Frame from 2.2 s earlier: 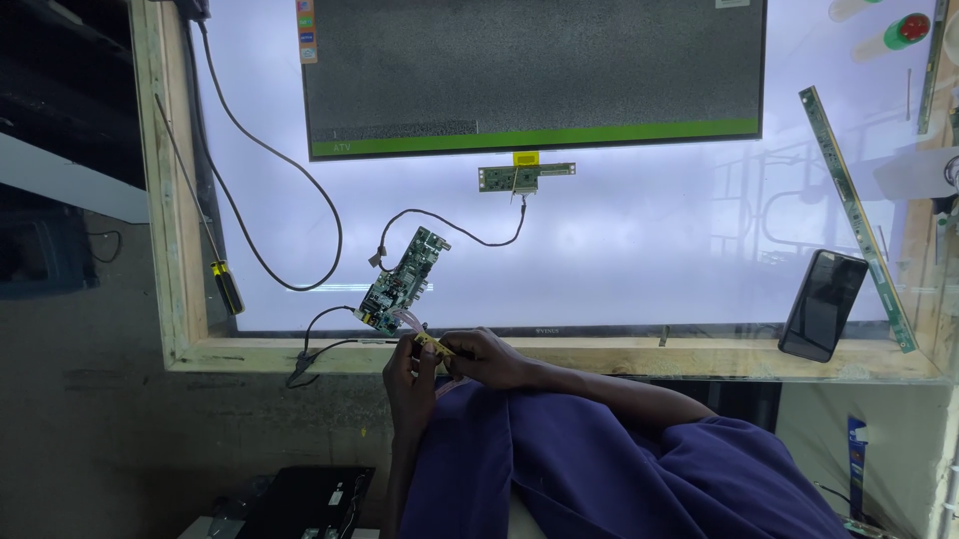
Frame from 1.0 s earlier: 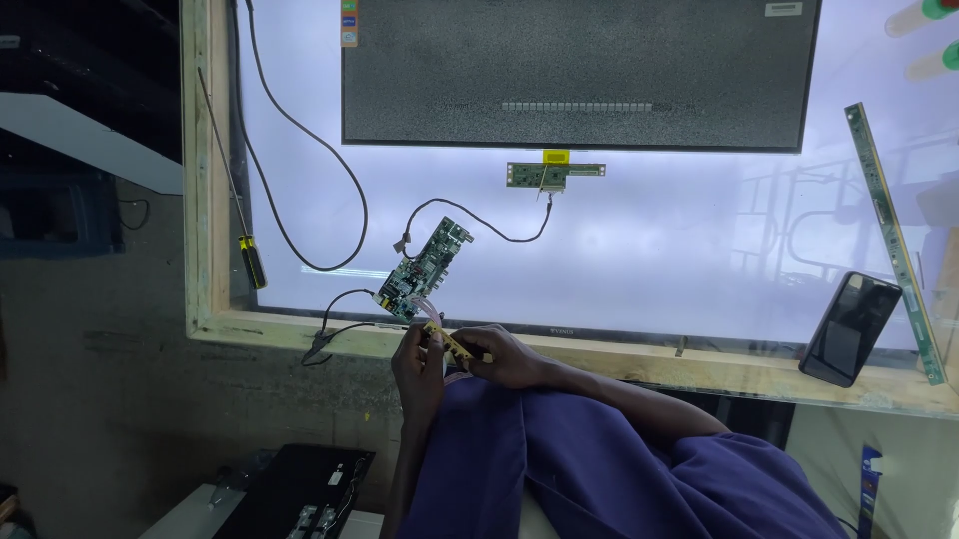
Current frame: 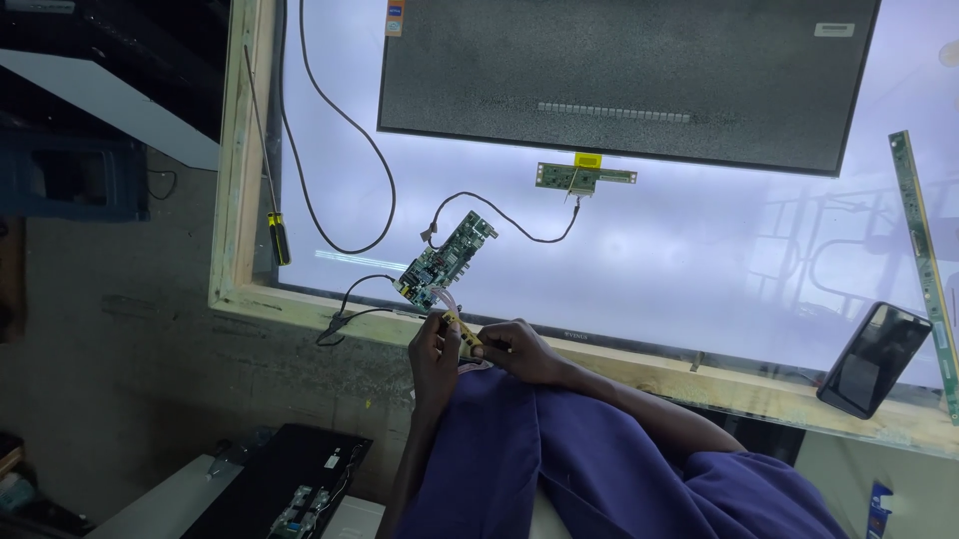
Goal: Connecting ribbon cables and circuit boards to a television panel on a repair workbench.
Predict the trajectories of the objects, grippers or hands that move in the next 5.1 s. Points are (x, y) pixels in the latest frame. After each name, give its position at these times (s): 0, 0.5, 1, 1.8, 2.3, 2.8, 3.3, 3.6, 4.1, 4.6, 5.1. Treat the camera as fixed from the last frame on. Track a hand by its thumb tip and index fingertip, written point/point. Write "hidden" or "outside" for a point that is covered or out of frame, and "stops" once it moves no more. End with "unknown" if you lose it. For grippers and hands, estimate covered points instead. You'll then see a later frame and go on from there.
narrow yellow button board: (463, 332) (466, 330) (464, 328) (464, 329) (460, 321) (409, 336) (354, 335) (364, 323) stops
black power lead with white connector: (360, 281) (360, 281) (360, 281) (360, 281) (360, 281) (360, 281) (360, 281) (360, 281) (385, 273) stops
left hand: (449, 322)/(458, 329) (453, 324)/(462, 328) (458, 325)/(463, 325) (462, 326)/(463, 326) (455, 316)/(448, 310) (389, 338)/(392, 331) (345, 360)/(342, 346) (347, 356)/(346, 341) (383, 286)/(369, 276) (385, 285)/(384, 282) (379, 287)/(378, 281)
right hand: (474, 347)/(490, 355) (478, 348)/(497, 353) (479, 348)/(498, 353) (478, 347)/(497, 354) (477, 342)/(477, 346) (488, 339)/(478, 334) (480, 341)/(471, 335) (472, 336)/(462, 332) (417, 283)/(407, 287) stops

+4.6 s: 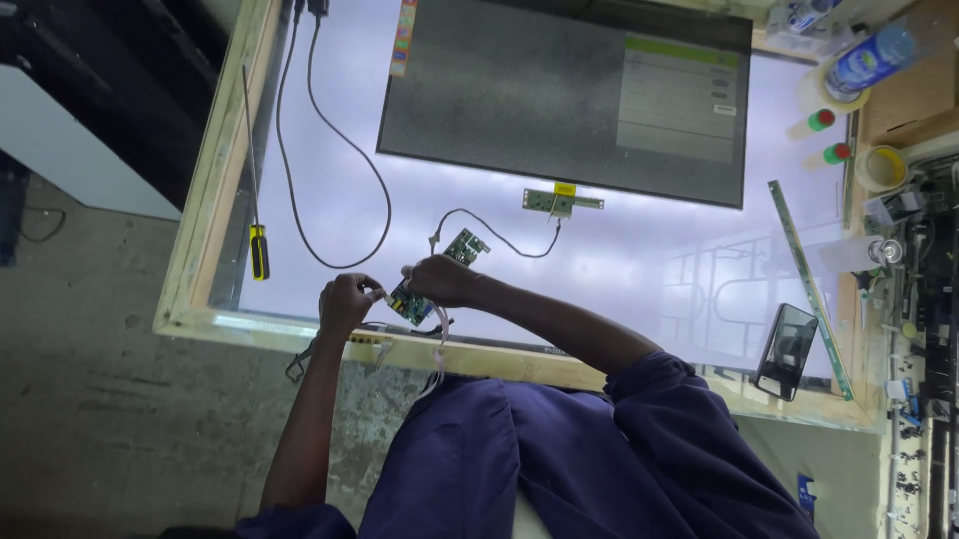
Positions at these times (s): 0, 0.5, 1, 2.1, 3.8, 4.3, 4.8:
black power lead with white connector: (370, 290) (365, 291) (353, 282) (328, 270) stops
yellow-cored tape roll: (881, 168) (881, 168) (881, 168) hidden (878, 154) (492, 450) outside
left hand: (385, 293)/(382, 291) (380, 294)/(378, 289) (377, 283)/(371, 281) (364, 274)/(338, 257) (584, 318)/(593, 308) (486, 476)/(473, 456) outside
right hand: (420, 288)/(415, 290) (423, 291)/(408, 292) (417, 286)/(410, 286) (574, 296)/(564, 285) (878, 174)/(889, 176) unknown

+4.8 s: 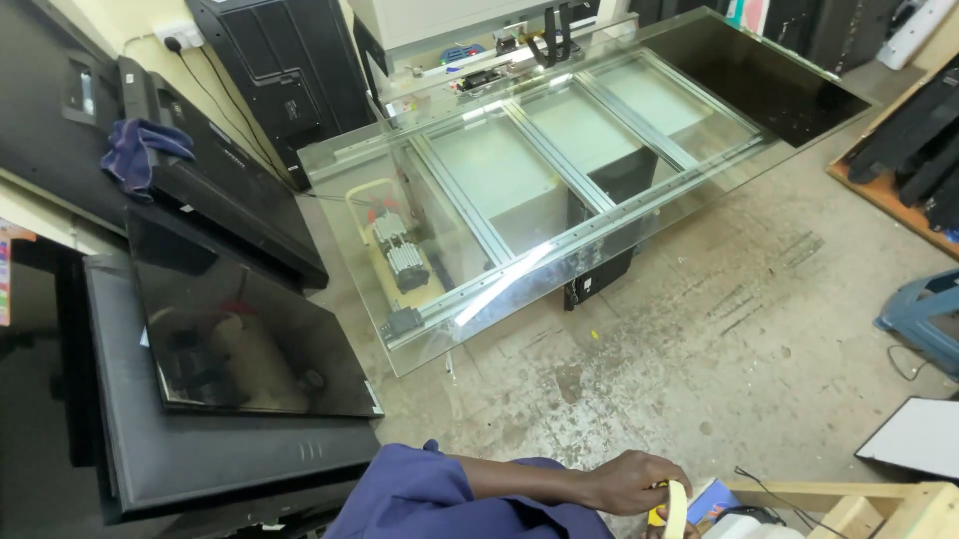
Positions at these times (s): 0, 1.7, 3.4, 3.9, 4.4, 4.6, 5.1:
white masking tape roll: hidden hidden hidden hidden outside (530, 101) (617, 213)
left hand: (667, 486)/(689, 495) outside unknown

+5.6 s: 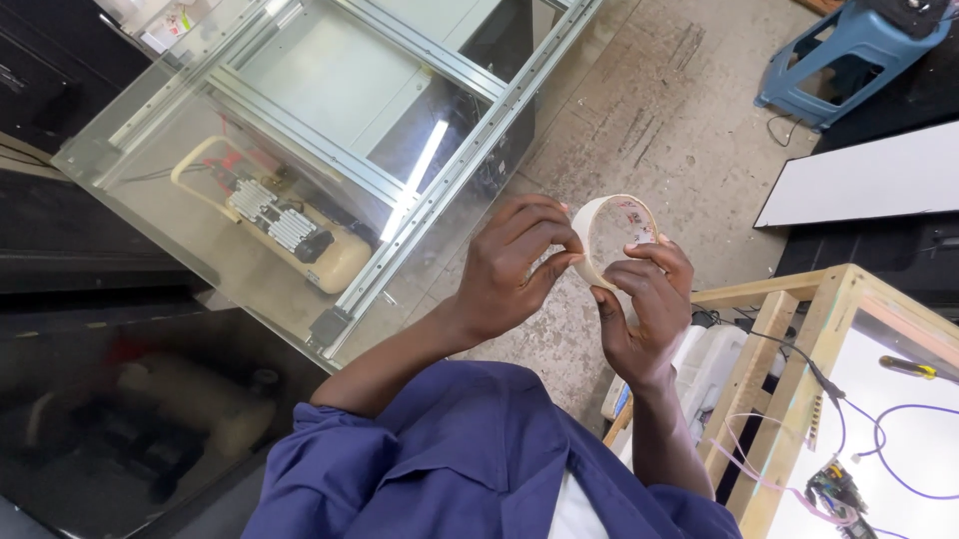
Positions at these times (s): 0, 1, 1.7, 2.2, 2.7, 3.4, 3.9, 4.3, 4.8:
white masking tape roll: (616, 241) (696, 488) hidden hidden (396, 256) (396, 256) hidden hidden hidden
small piece of masking tape: hidden hidden hidden (416, 203) (447, 188) (772, 351) (910, 465) outside outside
left hand: (585, 250)/(581, 245) (526, 505)/(536, 510) unknown
right hand: (588, 284)/(601, 277) (732, 447)/(762, 469) unknown

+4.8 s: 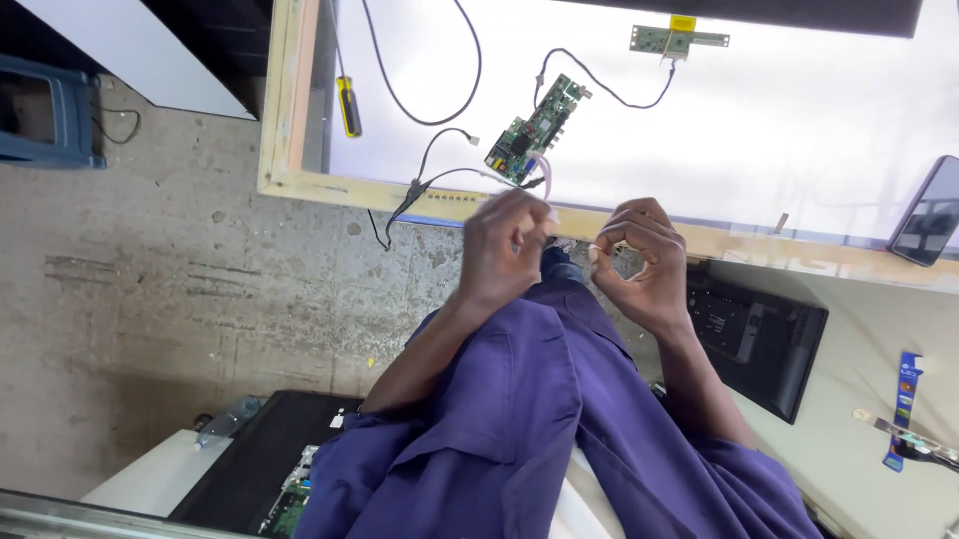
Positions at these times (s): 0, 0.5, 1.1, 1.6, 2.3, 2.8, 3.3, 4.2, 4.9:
small piece of masking tape: (593, 250) (680, 176) (664, 139) (670, 89) (682, 5) (680, 12) (683, 22) (690, 55) (686, 57)
small scrap of masking tape: (553, 217) (562, 19) hidden hidden (532, 31) stops
left hand: (554, 220)/(551, 227) (558, 27)/(553, 37) (536, 34)/(527, 40) (534, 37)/(512, 34) outside outside outside (659, 52)/(650, 50) (648, 20)/(672, 4)
right hand: (592, 248)/(600, 254) (681, 177)/(684, 182) (664, 140)/(667, 141) (671, 92)/(671, 91) (674, 28)/(670, 32) (681, 27)/(672, 34) (677, 40)/(676, 48) (691, 60)/(692, 60) (694, 60)/(690, 68)

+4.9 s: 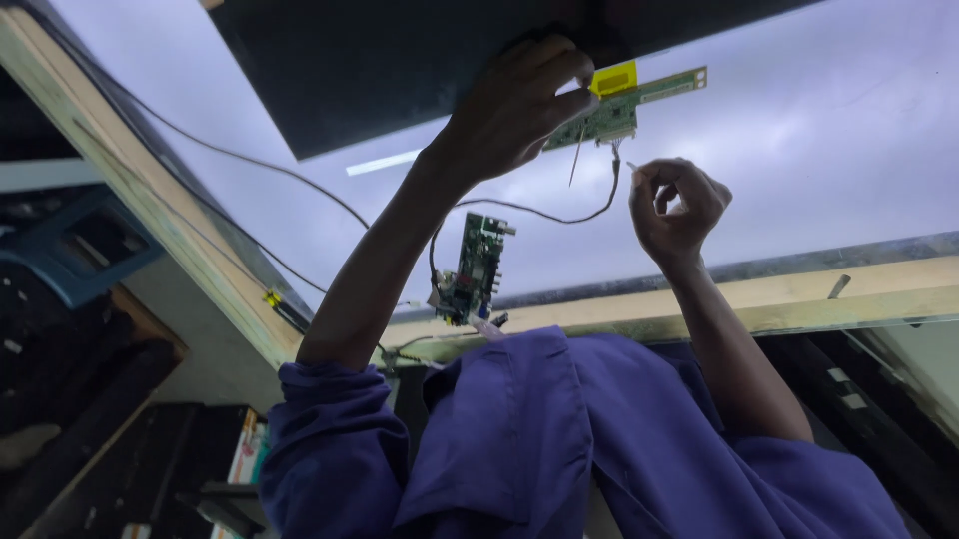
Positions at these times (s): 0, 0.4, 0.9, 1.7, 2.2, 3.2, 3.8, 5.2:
small piece of masking tape: (631, 166) (649, 161) (648, 156) (589, 121) (591, 105) (596, 104) (612, 120) (577, 195)
left hand: (558, 116)/(583, 100) (591, 96)/(605, 90) (597, 68)/(601, 79) (604, 66)/(601, 75) (605, 70)/(602, 70) (602, 68)/(595, 73) (599, 68)/(601, 74) (560, 199)/(562, 203)
right hand: (643, 174)/(640, 184) (650, 167)/(653, 171) (644, 155)/(650, 163) (595, 135)/(591, 148) (591, 119)/(589, 126) (600, 119)/(594, 125) (613, 122)/(611, 128) (593, 197)/(592, 193)

